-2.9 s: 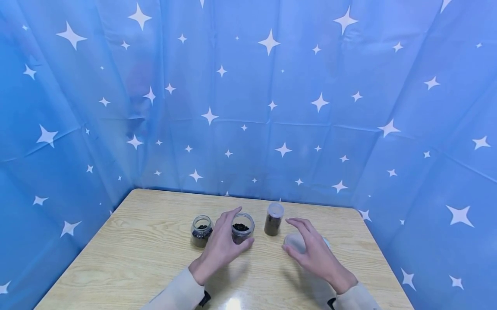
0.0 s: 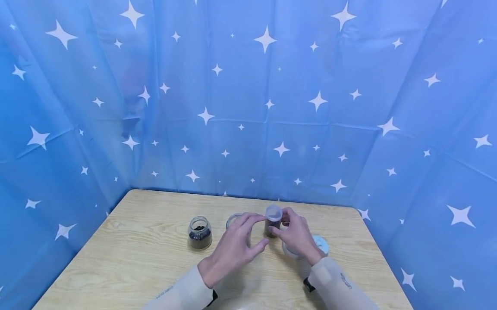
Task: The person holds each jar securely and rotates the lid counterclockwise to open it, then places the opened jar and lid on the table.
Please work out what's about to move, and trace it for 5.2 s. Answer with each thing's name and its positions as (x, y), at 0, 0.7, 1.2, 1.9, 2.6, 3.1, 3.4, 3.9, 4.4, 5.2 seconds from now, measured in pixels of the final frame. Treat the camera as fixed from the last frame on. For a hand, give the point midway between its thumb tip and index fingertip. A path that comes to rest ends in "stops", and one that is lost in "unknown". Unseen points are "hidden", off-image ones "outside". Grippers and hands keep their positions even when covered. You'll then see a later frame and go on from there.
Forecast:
tall narrow jar with dark contents: (272, 226) (272, 238) (267, 255) (264, 269) (265, 267) (265, 264) (265, 263) (266, 263) (266, 260) (264, 252)
small translucent jar lid: (274, 213) (273, 221) (264, 238) (261, 251) (263, 250) (264, 249) (265, 249) (266, 248) (266, 245) (264, 238)
left hand: (273, 230) (273, 227) (276, 238) (275, 255) (276, 254) (277, 253) (279, 252) (281, 251) (282, 248) (282, 239)
right hand: (280, 222) (276, 231) (269, 249) (266, 260) (265, 259) (266, 257) (266, 255) (267, 255) (266, 253) (267, 244)

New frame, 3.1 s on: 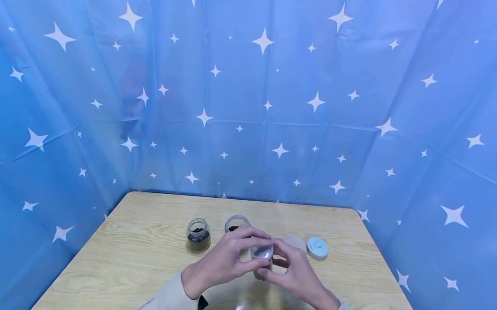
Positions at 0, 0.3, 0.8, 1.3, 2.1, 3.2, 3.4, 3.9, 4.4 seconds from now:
tall narrow jar with dark contents: (263, 266) (264, 265) (264, 265) (264, 262) (263, 253) (264, 256) (265, 257) (268, 260) (269, 262)
small translucent jar lid: (262, 251) (263, 250) (264, 249) (264, 247) (263, 239) (264, 243) (265, 244) (267, 248) (268, 250)
left hand: (276, 255) (278, 254) (280, 253) (281, 250) (281, 241) (280, 246) (279, 248) (280, 253) (281, 258)
right hand: (264, 259) (265, 257) (266, 257) (265, 254) (266, 246) (266, 248) (266, 248) (269, 252) (270, 252)

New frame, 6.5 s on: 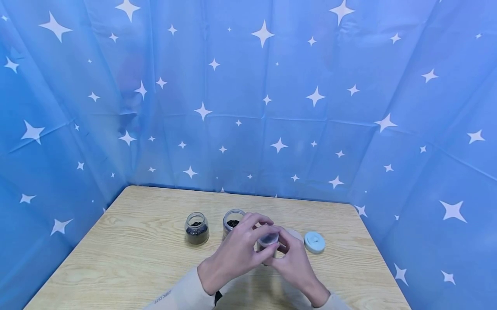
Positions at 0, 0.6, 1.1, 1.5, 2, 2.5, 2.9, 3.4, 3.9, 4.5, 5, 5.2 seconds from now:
small translucent jar lid: (267, 238) (267, 238) (273, 242) (276, 244) (275, 244) (272, 241) (268, 236) (268, 237) (268, 237) (267, 244) stops
left hand: (285, 239) (284, 239) (282, 241) (286, 245) (288, 247) (286, 244) (282, 239) (283, 239) (283, 241) (281, 251) (278, 260) (279, 260)
right hand: (267, 243) (267, 242) (268, 246) (267, 250) (265, 254) (265, 248) (264, 241) (265, 241) (265, 242) (264, 250) (263, 256) (264, 254)

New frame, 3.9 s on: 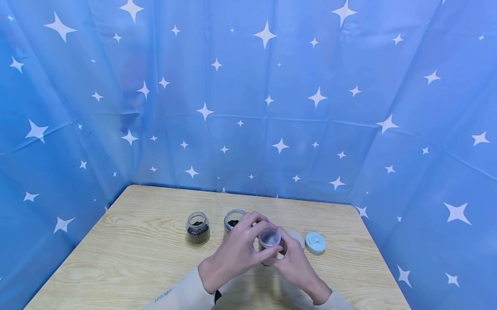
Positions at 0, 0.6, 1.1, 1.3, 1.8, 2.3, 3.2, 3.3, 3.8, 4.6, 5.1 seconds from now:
tall narrow jar with dark contents: (269, 250) (268, 255) (269, 258) (269, 258) (269, 260) (268, 258) (269, 257) (269, 257) (269, 256) (268, 248) (268, 248)
small translucent jar lid: (269, 237) (268, 244) (268, 247) (268, 247) (269, 249) (267, 246) (269, 245) (269, 245) (269, 243) (269, 238) (268, 238)
left hand: (284, 241) (282, 252) (279, 260) (280, 260) (282, 262) (283, 252) (285, 247) (285, 247) (284, 246) stops
right hand: (266, 242) (265, 250) (264, 256) (265, 254) (265, 258) (263, 251) (265, 252) (265, 253) (265, 251) (265, 244) (264, 243)

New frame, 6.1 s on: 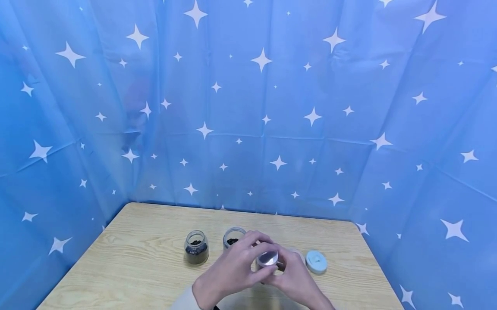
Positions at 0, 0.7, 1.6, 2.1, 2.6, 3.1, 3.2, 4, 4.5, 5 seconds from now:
left hand: (283, 260) (282, 259) (284, 260) (285, 261) (286, 262) (284, 264) (284, 265) (282, 270) (284, 264) (282, 261)

